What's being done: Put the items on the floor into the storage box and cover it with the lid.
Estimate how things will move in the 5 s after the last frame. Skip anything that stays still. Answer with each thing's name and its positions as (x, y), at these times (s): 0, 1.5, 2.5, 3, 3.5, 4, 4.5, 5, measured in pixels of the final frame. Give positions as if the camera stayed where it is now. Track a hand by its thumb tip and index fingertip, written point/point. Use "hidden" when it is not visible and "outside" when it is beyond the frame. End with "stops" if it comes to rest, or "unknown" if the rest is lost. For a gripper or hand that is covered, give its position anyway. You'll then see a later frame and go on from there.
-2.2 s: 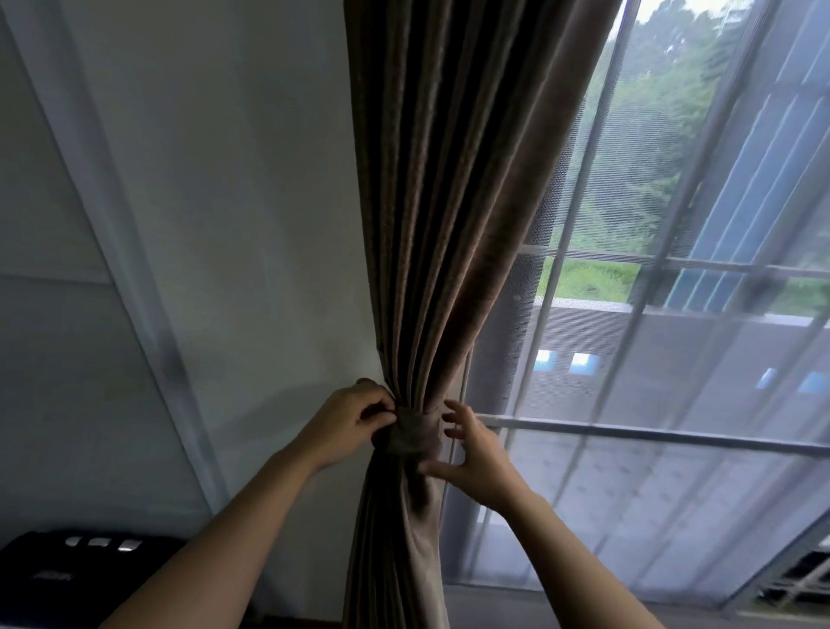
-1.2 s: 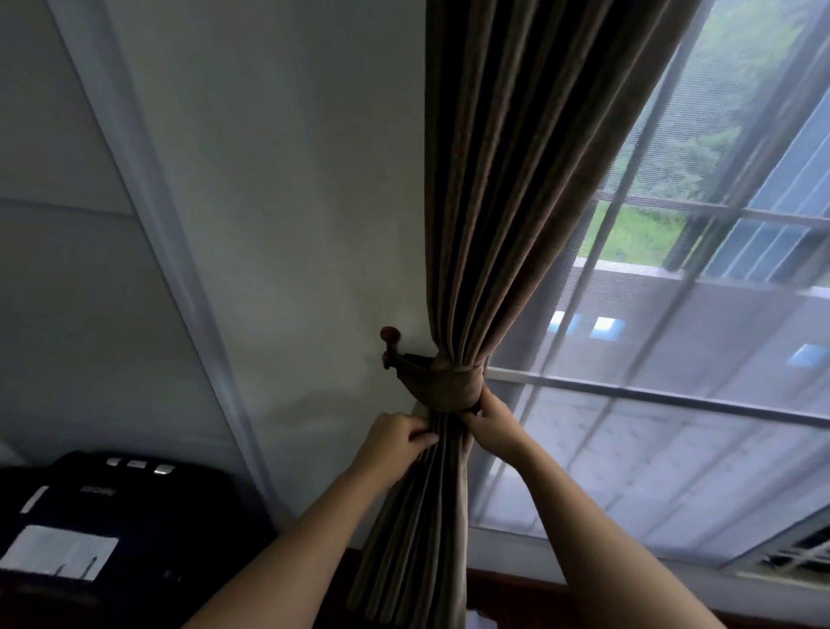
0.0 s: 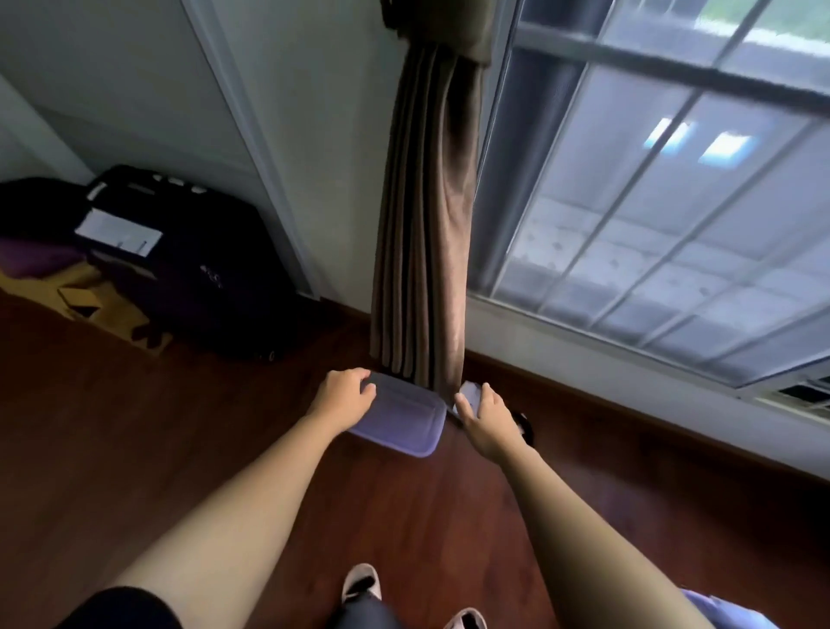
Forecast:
purple plastic storage box: (396, 418) (461, 487) (477, 499) stops
purple plastic lid: (397, 411) (463, 481) (480, 492) (514, 476) (592, 491) (578, 490) stops
left hand: (371, 386)/(364, 372) (423, 469)/(419, 455) (454, 452)/(442, 445) (477, 434)/(469, 423) (484, 482)/(488, 453) (482, 481)/(484, 452) (496, 454)/(491, 439) (498, 424)/(489, 417)
right hand: (457, 398)/(484, 387) (508, 505)/(518, 498) (522, 518)/(537, 502) (574, 504)/(573, 504) (595, 536)/(606, 532) (567, 511)/(588, 515) (530, 505)/(544, 481) (532, 507)/(543, 480)

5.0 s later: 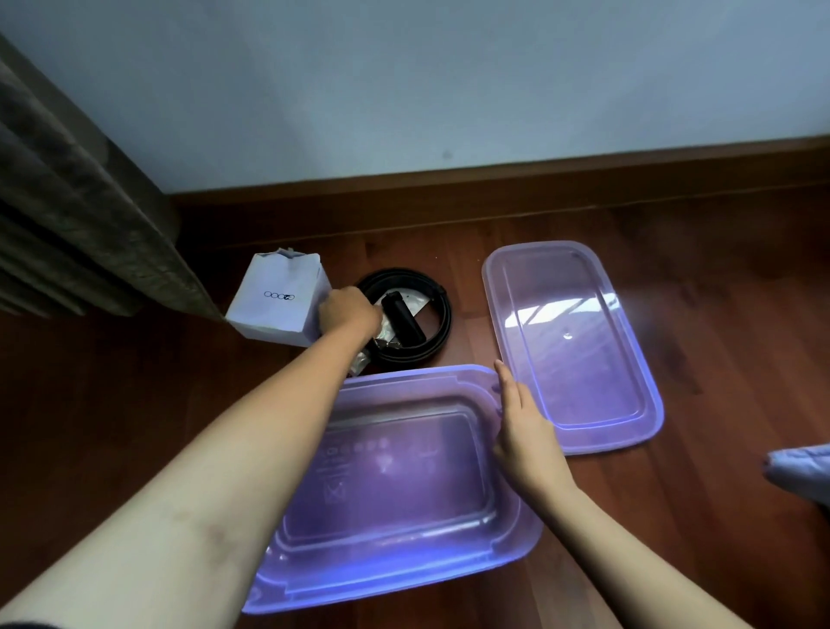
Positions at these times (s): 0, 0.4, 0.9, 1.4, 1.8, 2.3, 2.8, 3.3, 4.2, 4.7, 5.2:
purple plastic storage box: (386, 482) (379, 481) (378, 490) (373, 495) (373, 495) (373, 495) (373, 495) (373, 495) (369, 476) (372, 487) (373, 486)
coiled black belt: (402, 315) (410, 282) (386, 320) (395, 289) (440, 341) (442, 361) (424, 404) (420, 460) (440, 448) (442, 455) (442, 455)
small white cardboard box: (279, 298) (279, 298) (279, 298) (279, 298) (279, 298) (279, 298) (279, 298) (279, 298) (279, 298) (267, 302) (320, 271)
left hand: (368, 305)/(346, 305) (358, 272)/(350, 279) (333, 302)/(332, 311) (330, 268)/(328, 284) (366, 348)/(369, 355) (381, 360)/(393, 362) (379, 389)/(388, 382) (394, 463)/(385, 426) (407, 446)/(390, 414) (334, 312)/(321, 294) (336, 295)/(315, 258)
right hand: (507, 427)/(501, 358) (506, 423)/(498, 356) (507, 415)/(495, 357) (453, 372)/(491, 311) (489, 325)/(486, 322) (497, 344)/(489, 354) (477, 395)/(452, 408) (445, 486)/(477, 436) (510, 442)/(511, 370) (497, 427)/(505, 366) (486, 435)/(509, 366)

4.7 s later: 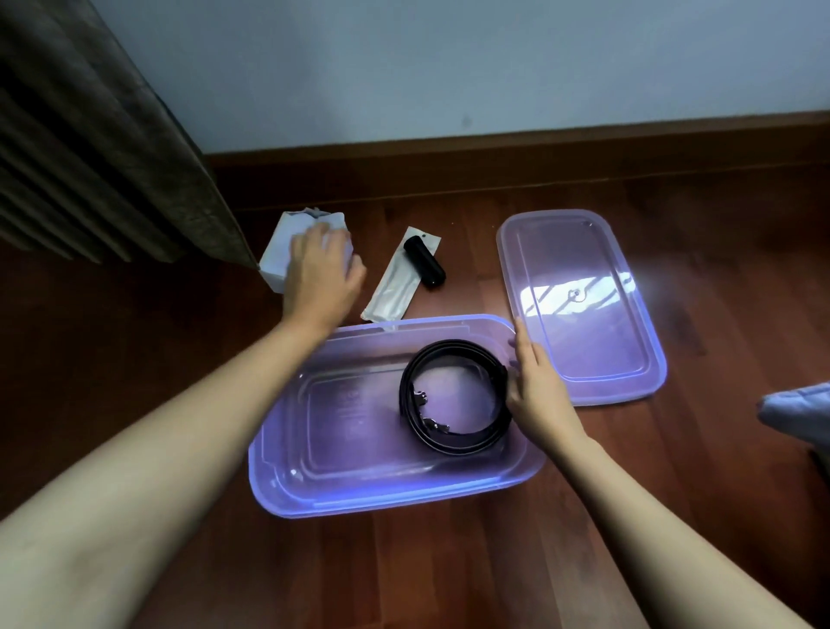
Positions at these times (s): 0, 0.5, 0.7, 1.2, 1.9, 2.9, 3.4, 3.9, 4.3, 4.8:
small white cardboard box: (298, 249) (347, 220) (426, 287) (350, 413) (341, 391) stops
small black cylinder: (424, 262) (424, 262) (424, 262) (424, 262) (424, 262) (461, 364) (461, 398) stops
flat plastic packet: (399, 278) (399, 278) (399, 278) (399, 278) (399, 278) (399, 278) (415, 265) (410, 255) (448, 324) (443, 359)
left hand: (360, 259)/(346, 245) (363, 242)/(342, 211) (417, 346)/(411, 286) (383, 480)/(341, 407) (417, 310)/(403, 284) (446, 365)/(463, 356) (430, 260)/(427, 265) (402, 267)/(399, 253) (449, 306)/(462, 310) (436, 346)/(441, 340)
right hand: (508, 374)/(517, 317) (497, 381)/(521, 317) (500, 379)/(521, 317) (502, 380)/(520, 318) (503, 380)/(519, 317) (509, 367)/(520, 314) (503, 378)/(520, 314) (501, 378)/(518, 317) (492, 310)/(508, 282) (486, 350)/(486, 332)

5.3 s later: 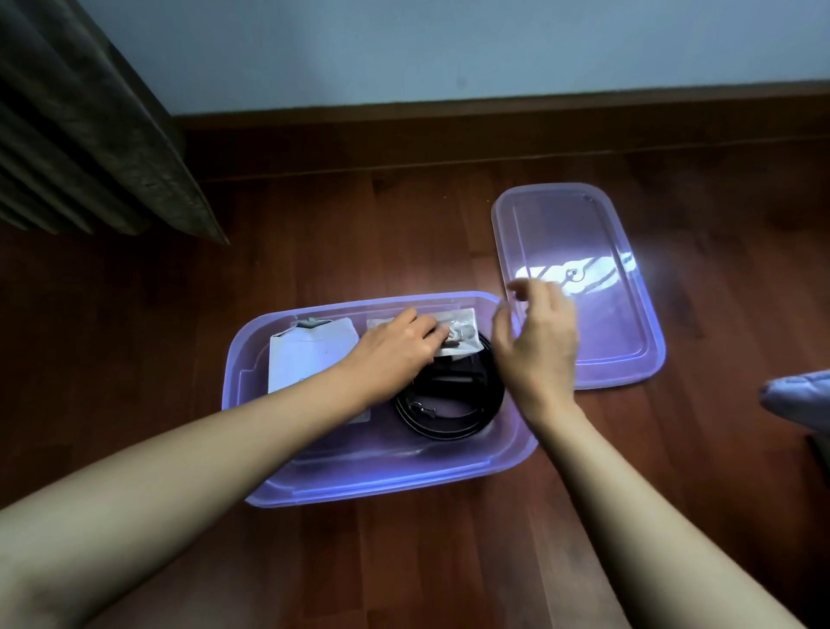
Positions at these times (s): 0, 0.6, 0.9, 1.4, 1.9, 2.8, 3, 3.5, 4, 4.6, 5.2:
purple plastic storage box: (377, 399) (377, 399) (377, 399) (377, 399) (377, 399) (386, 404) (386, 408) (381, 407) (383, 403) (381, 403) outside
purple plastic lid: (577, 283) (576, 285) (542, 247) (541, 249) (585, 235) (385, 389) (384, 395) (381, 395) (382, 392) (374, 396) outside
flat plastic packet: (432, 333) (442, 333) (447, 337) (448, 341) (434, 339) stops
left hand: (414, 364)/(426, 336) (423, 374)/(427, 341) (434, 362)/(437, 322) (440, 349)/(437, 311) (424, 318)/(422, 293) (268, 356)/(230, 320) (271, 358)/(236, 321) (238, 309)/(267, 344) (214, 317)/(244, 341) (235, 394)/(227, 461) outside
right hand: (524, 299)/(530, 282) (590, 362)/(608, 379) (592, 352)/(605, 352) (530, 303)/(568, 347) (614, 275)/(644, 288) (525, 347)/(522, 320) (518, 358)/(517, 337) (497, 304)/(506, 295) (517, 294)/(515, 303) (496, 359)/(501, 380) (61, 358)/(142, 351)

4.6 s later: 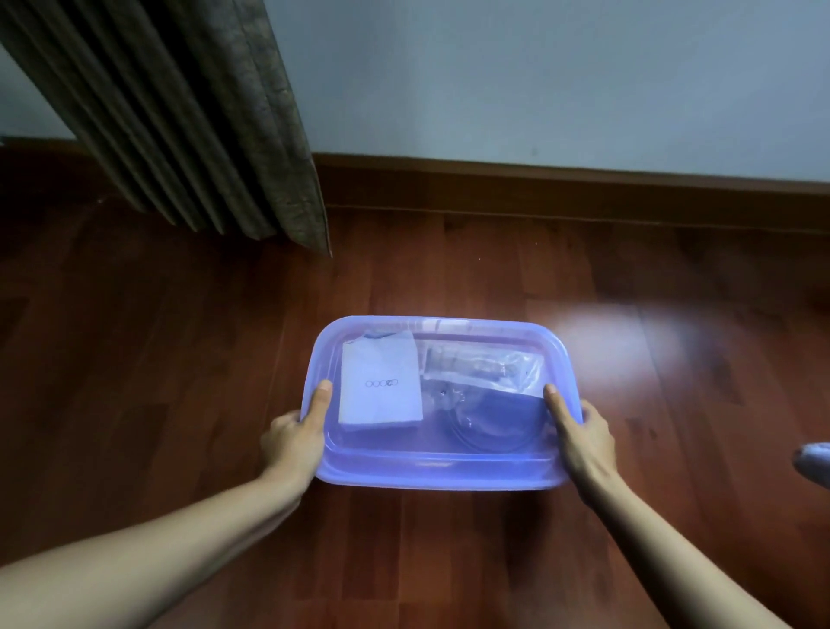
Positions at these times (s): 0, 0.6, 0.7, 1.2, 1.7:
purple plastic storage box: (438, 409) (136, 369) (52, 361) outside (2, 250)
purple plastic lid: (438, 398) (98, 349) outside outside outside
left hand: (318, 380)/(304, 435) outside outside outside outside
right hand: (545, 386)/(544, 409) (212, 323)/(256, 330) (148, 304)/(198, 309) (52, 263)/(106, 265) (48, 297)/(17, 257)

